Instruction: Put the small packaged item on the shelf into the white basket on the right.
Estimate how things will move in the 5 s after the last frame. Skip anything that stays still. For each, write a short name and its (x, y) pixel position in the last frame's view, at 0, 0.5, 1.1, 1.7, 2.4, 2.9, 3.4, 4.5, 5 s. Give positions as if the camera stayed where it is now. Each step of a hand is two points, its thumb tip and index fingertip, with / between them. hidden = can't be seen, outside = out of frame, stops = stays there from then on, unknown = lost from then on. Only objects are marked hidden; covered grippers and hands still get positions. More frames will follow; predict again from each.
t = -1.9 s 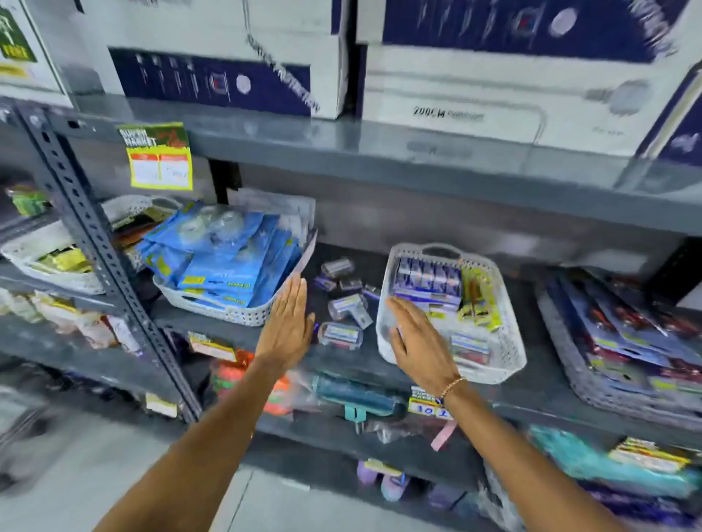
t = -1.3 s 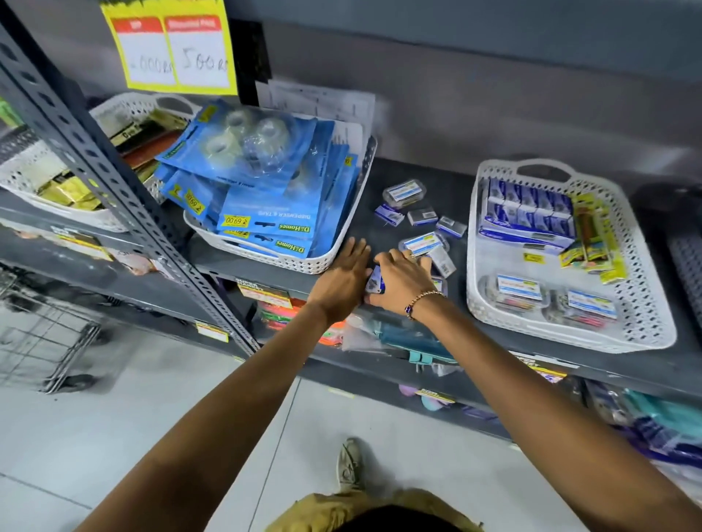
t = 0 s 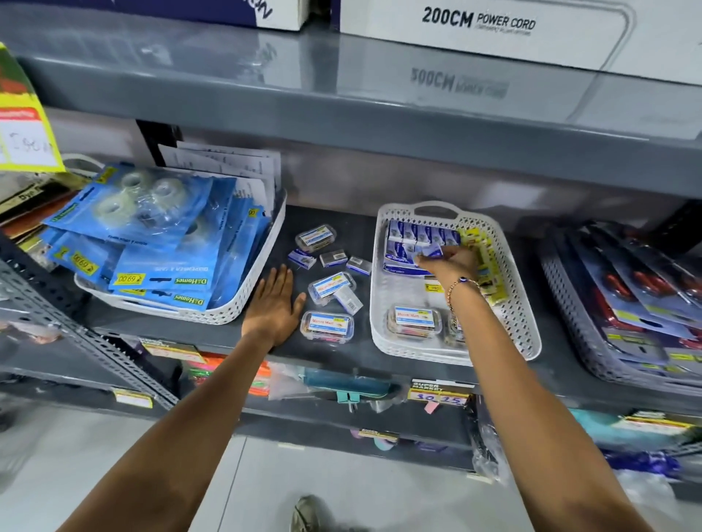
small blue and white box: (430, 252) (407, 243) hidden hidden hidden hidden hidden hidden hidden
small blue and white box: (348, 301) (348, 301) (348, 301) (369, 287) (395, 271) (420, 250) hidden hidden hidden
small blue and white box: (302, 259) (302, 259) (302, 259) (302, 259) (302, 259) (302, 259) (302, 259) (300, 255) (436, 235)
right hand: (414, 256)/(427, 251) (399, 240)/(403, 252) (360, 261)/(357, 262) (343, 294)/(349, 270) (398, 275)/(401, 265) (423, 241)/(425, 248) (416, 243)/(422, 252) (295, 259)/(311, 257) (427, 238)/(430, 241)

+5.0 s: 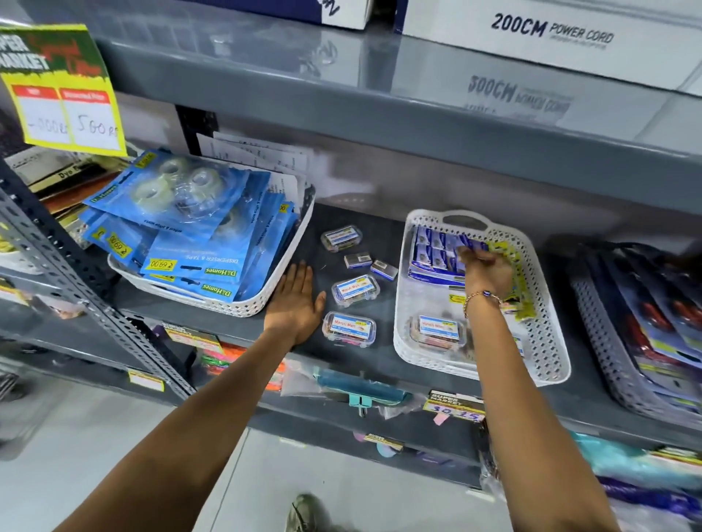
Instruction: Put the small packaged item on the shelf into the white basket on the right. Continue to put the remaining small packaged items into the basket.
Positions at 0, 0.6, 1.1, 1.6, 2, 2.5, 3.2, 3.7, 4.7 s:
small blue and white box: (358, 260) (358, 260) (358, 260) (348, 256) (374, 252) (481, 255) hidden hidden hidden
small blue and white box: (384, 270) (384, 270) (384, 270) (384, 270) (384, 270) (384, 270) (384, 270) (384, 270) (435, 245)
right hand: (458, 249)/(462, 252) (464, 262)/(466, 280) (375, 248)/(367, 249) (354, 261)/(349, 249) (387, 261)/(383, 257) (482, 262)/(476, 259) (484, 262)/(483, 266) (385, 253)/(383, 248) (433, 254)/(432, 245)

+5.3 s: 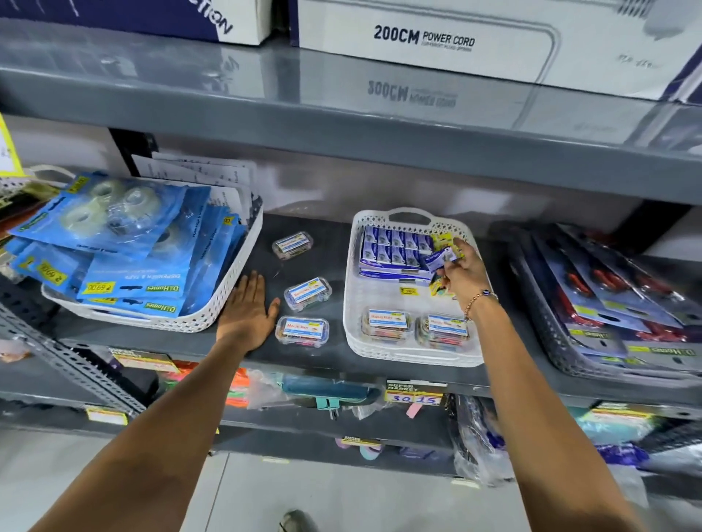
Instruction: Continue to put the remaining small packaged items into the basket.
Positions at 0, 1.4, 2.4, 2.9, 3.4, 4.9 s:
small blue and white box: (440, 259) (425, 265) hidden hidden hidden hidden
clear plastic case with label: (302, 331) (302, 331) (302, 331) (302, 331) (302, 331) (297, 284)
right hand: (448, 262)/(451, 242) (428, 274)/(427, 263) (412, 286)/(411, 252) (398, 283)/(400, 251) (383, 281)/(384, 248) (300, 304)/(295, 275)

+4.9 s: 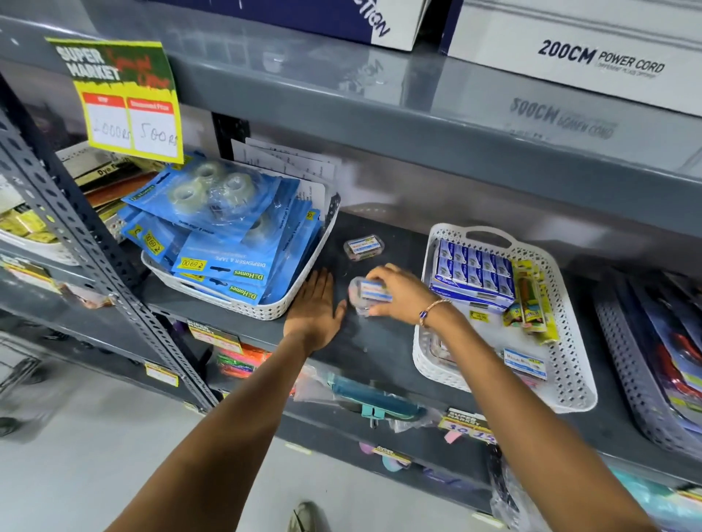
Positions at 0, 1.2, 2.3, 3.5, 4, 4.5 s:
clear plastic case with label: (371, 291) (407, 259) (451, 306) hidden (459, 310) (459, 310)
clear plastic case with label: (367, 304) (401, 272) (448, 316) hidden (456, 320) (456, 320)
clear plastic case with label: (363, 247) (363, 247) (363, 247) (360, 252) (452, 255) (511, 327)
right hand: (372, 312)/(369, 281) (406, 294)/(413, 269) (454, 332)/(451, 306) (368, 260)/(364, 239) (455, 273)/(456, 244) (508, 343)/(510, 322)

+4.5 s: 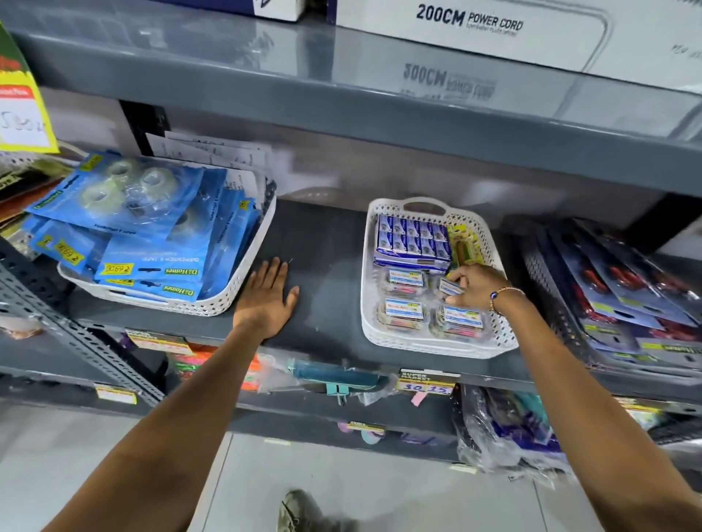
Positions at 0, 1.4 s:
right hand: (448, 302)/(449, 283) (422, 304)/(413, 268)

